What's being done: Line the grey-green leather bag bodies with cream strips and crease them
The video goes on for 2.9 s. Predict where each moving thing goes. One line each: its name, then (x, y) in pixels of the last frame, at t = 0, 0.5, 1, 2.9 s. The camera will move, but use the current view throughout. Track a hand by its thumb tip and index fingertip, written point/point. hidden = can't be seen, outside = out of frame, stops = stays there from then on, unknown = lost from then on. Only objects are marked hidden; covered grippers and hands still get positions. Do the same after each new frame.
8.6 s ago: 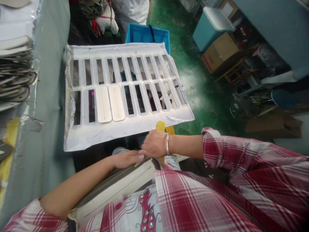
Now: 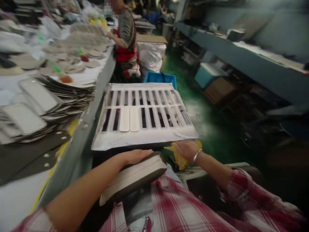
grey-green leather bag body with cream strip: (134, 177) (138, 177) (139, 174) (144, 178)
yellow forked creasing tool: (181, 155) (177, 159) (182, 163) hidden
left hand: (153, 154)/(156, 155) (161, 154)/(164, 154) (163, 153)/(166, 154) (161, 152)/(162, 153)
right hand: (175, 148)/(179, 153) (169, 148)/(172, 155) (173, 151)/(177, 158) unknown

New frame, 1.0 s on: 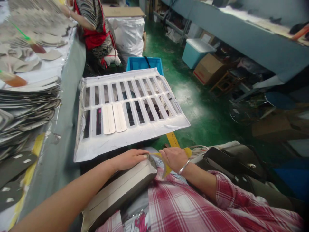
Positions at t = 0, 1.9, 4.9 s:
grey-green leather bag body with cream strip: (121, 190) (129, 190) (122, 197)
yellow forked creasing tool: (171, 160) hidden (173, 173)
left hand: (147, 156)/(152, 155) (143, 157)/(147, 155) (154, 173)/(152, 152)

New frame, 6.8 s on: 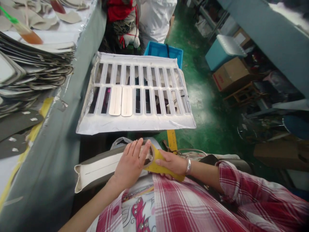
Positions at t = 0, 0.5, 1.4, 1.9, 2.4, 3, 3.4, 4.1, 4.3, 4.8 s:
grey-green leather bag body with cream strip: (111, 168) (109, 173) (113, 174) (111, 175) (112, 173) (111, 172) (112, 173) (110, 173) (111, 171) (112, 170)
yellow forked creasing tool: (163, 164) (167, 170) (170, 163) (169, 164) (167, 160) (166, 162) (166, 162) (166, 162) (166, 161) (166, 159)
left hand: (142, 156)/(149, 142) (148, 168)/(148, 140) (145, 163)/(155, 143) (144, 161)/(156, 145) (145, 159)/(156, 146) (146, 163)/(150, 147) (146, 167)/(151, 163) (148, 164)/(146, 164) (148, 163)/(149, 160) (148, 160)/(148, 161)
right hand: (155, 161)/(153, 160) (163, 165)/(161, 165) (162, 161)/(161, 158) (160, 162)/(162, 161) (160, 161)/(161, 159) (159, 163)/(160, 161) (159, 162)/(159, 159) (157, 162)/(157, 160) stops

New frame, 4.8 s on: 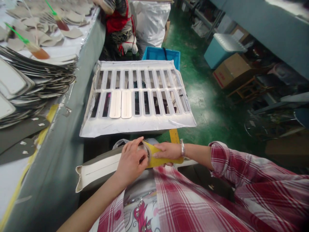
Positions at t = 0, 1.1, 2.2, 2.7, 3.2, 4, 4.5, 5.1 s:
grey-green leather bag body with cream strip: (109, 168) (108, 170) (108, 171) (108, 170) (106, 172) (108, 169) (116, 166) (112, 161)
yellow forked creasing tool: (162, 155) (171, 146) (162, 145) (166, 136) (150, 136) (90, 149) (72, 158) (87, 153)
left hand: (144, 157)/(145, 159) (146, 165)/(141, 142) (144, 164)/(142, 144) (147, 165)/(143, 143) (149, 165)/(144, 144) (44, 178)/(77, 160) (72, 183)/(82, 177) (69, 176)/(79, 165)
right hand: (152, 157)/(154, 156) (163, 146)/(162, 140) (155, 142)/(156, 134) (154, 133)/(156, 129) (142, 133)/(142, 131) (72, 155)/(86, 149) (51, 177)/(70, 164) (67, 167)/(84, 160)

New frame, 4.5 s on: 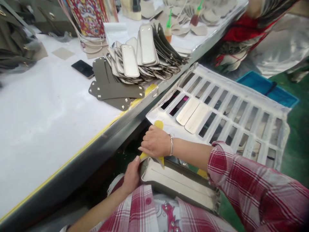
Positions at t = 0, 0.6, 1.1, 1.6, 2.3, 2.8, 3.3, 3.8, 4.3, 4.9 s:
grey-green leather bag body with cream strip: (179, 185) (184, 181) (184, 192) (181, 194) (180, 189) (184, 184) (188, 180) (185, 184) (186, 189) (186, 196)
yellow forked creasing tool: (154, 146) (164, 150) (182, 172) outside (137, 199) (142, 195) (149, 184) (147, 195) (144, 202) (153, 214)
left hand: (138, 161)/(140, 159) (145, 158)/(149, 152) (157, 163)/(159, 156) (146, 166)/(157, 164) (132, 157)/(154, 158) (144, 156)/(154, 153) (151, 153)/(158, 152) (150, 159)/(155, 154) (171, 167)/(167, 162) (157, 151)/(162, 147)
right hand: (139, 150)/(148, 147) (149, 150)/(156, 151) (167, 161)/(176, 162) outside/(168, 223) (140, 191)/(139, 195) (146, 193)/(139, 195) (151, 186)/(140, 187) (151, 193)/(145, 193) (145, 189)/(145, 197) (159, 200)/(157, 212)

